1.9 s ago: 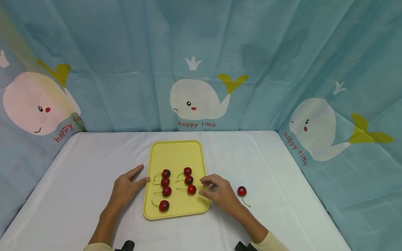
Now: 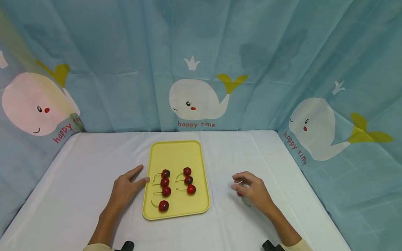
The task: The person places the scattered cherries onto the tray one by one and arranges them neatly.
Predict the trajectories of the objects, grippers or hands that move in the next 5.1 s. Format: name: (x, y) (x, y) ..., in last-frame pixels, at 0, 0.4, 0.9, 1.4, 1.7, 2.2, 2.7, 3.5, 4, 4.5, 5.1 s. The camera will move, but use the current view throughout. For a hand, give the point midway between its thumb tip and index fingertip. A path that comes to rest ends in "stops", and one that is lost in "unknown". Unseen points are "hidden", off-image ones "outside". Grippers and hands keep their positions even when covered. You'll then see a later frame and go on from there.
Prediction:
red cherry with green stem: (241, 193) (241, 193) (241, 193) (242, 192) (243, 192) (242, 190) (237, 189) (228, 187) (220, 187) (213, 188) (204, 191)
right hand: (229, 184) (231, 184) (234, 188) (236, 191) (236, 193) (234, 193) (231, 192) (222, 190) (214, 190) (206, 190) (198, 193)

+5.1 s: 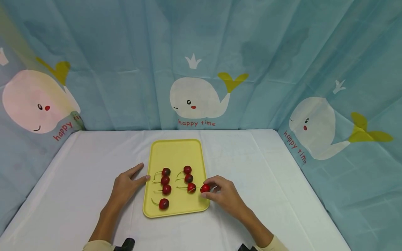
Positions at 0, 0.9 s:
red cherry with green stem: (205, 189) (195, 196)
right hand: (198, 192) (188, 199)

